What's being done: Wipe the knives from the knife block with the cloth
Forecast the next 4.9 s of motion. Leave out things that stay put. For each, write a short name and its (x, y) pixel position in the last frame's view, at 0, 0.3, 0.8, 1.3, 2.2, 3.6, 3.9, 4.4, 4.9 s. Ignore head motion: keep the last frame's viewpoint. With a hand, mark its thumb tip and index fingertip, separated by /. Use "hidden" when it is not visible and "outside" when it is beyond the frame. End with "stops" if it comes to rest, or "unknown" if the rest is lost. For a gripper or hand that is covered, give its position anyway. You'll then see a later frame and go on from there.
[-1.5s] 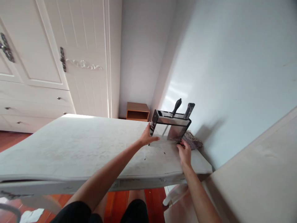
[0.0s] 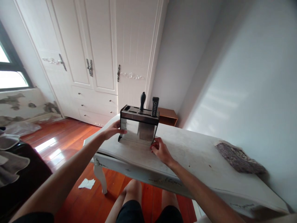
black knife block: (138, 126) (122, 122) (116, 119) (119, 120) stops
steel cleaver with black handle: (149, 125) (133, 121) (124, 119) stops
brown patterned cloth: (239, 159) (239, 159) (239, 159) (239, 159) (233, 153) hidden (185, 143) (187, 145) (187, 148)
left hand: (127, 132)/(126, 126) (112, 130)/(112, 124) (107, 127)/(107, 123) unknown
right hand: (152, 147)/(154, 141) (137, 145)/(139, 139) (128, 144)/(130, 137) (144, 143)/(143, 137) (225, 155)/(236, 151) unknown

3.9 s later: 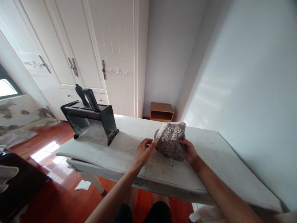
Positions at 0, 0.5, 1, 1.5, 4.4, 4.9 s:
steel cleaver with black handle: (99, 118) (99, 118) (99, 118) (99, 118) (95, 116) (80, 93)
left hand: (155, 142)/(154, 143) (162, 138)/(159, 142) (159, 143)/(156, 139) (178, 153)/(161, 136) (89, 85)/(82, 82) (66, 48)/(55, 40)
right hand: (178, 140)/(172, 141) (180, 137)/(176, 135) (177, 139)/(173, 138) (176, 141)/(172, 140) unknown

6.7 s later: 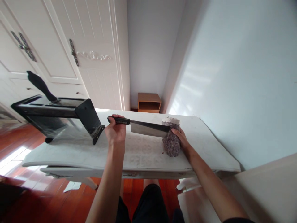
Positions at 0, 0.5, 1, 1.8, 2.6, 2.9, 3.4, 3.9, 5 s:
steel cleaver with black handle: (145, 128) (146, 125) (154, 122) (158, 130) (149, 122) (147, 120) (140, 126) (142, 120) (143, 117)
brown patterned cloth: (171, 139) (170, 137) (175, 132) (177, 129) (178, 129) (172, 124) (146, 118) (152, 121) (151, 123)
left hand: (112, 114)/(110, 118) (118, 117)/(115, 121) (131, 117)/(126, 121) (143, 142)/(143, 136) (146, 136)/(140, 135) (144, 133)/(139, 133) (142, 133)/(138, 133) (143, 134)/(138, 133) (143, 137)/(139, 134)
right hand: (172, 129)/(171, 126) (173, 126)/(167, 130) (179, 122)/(171, 125) (180, 122)/(175, 122) (184, 121)/(176, 121) (176, 121)/(178, 117) (144, 123)/(153, 106) (145, 128)/(143, 120) (145, 133)/(136, 126)

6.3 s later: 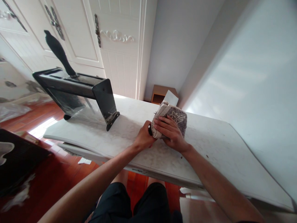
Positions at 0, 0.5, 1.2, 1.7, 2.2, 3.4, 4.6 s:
steel cleaver with black handle: (165, 105) (159, 111) (153, 110) (151, 111) (153, 110) (172, 127) (170, 123)
brown patterned cloth: (171, 121) (178, 117) (171, 121) (173, 120) (174, 118) (196, 119) (191, 121)
left hand: (160, 135)/(153, 129) (156, 128)/(151, 127) (153, 122)/(149, 126) (149, 120)/(146, 126) (148, 120)/(146, 126) (160, 142)/(154, 139) (161, 138)/(155, 135)
right hand: (163, 133)/(154, 126) (171, 125)/(164, 118) (159, 129)/(152, 126) (161, 127)/(155, 124) (178, 122)/(177, 113) (203, 111)/(200, 110) (202, 113)/(199, 111)

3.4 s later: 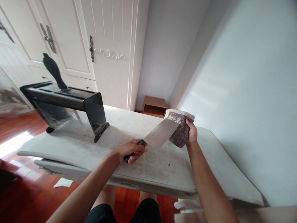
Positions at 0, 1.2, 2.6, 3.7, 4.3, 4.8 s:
steel cleaver with black handle: (159, 135) (157, 132) (150, 117) (160, 115) (154, 129) (151, 124)
brown patterned cloth: (180, 128) (177, 129) (154, 145) (157, 129) (169, 128) (162, 134)
left hand: (148, 151)/(143, 148) (148, 147)/(143, 144) (145, 147)/(138, 150) (145, 154)/(144, 149) (145, 156)/(146, 151) (144, 153)/(145, 149)
right hand: (185, 120)/(183, 119) (185, 122)/(182, 120) (150, 147)/(150, 137) (151, 140)/(147, 133) (170, 123)/(173, 116) (168, 122)/(164, 122)

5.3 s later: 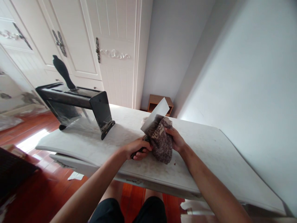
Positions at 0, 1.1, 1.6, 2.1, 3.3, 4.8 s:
steel cleaver with black handle: (155, 118) (166, 130) (161, 125) (156, 120) (159, 122) (161, 111)
brown patterned cloth: (161, 141) hidden hidden (163, 142) hidden (155, 145)
left hand: (151, 149)/(146, 149) (156, 148)/(155, 148) (154, 142)/(148, 139) (146, 135)/(143, 133) (147, 137)/(145, 135) (149, 132)/(154, 126)

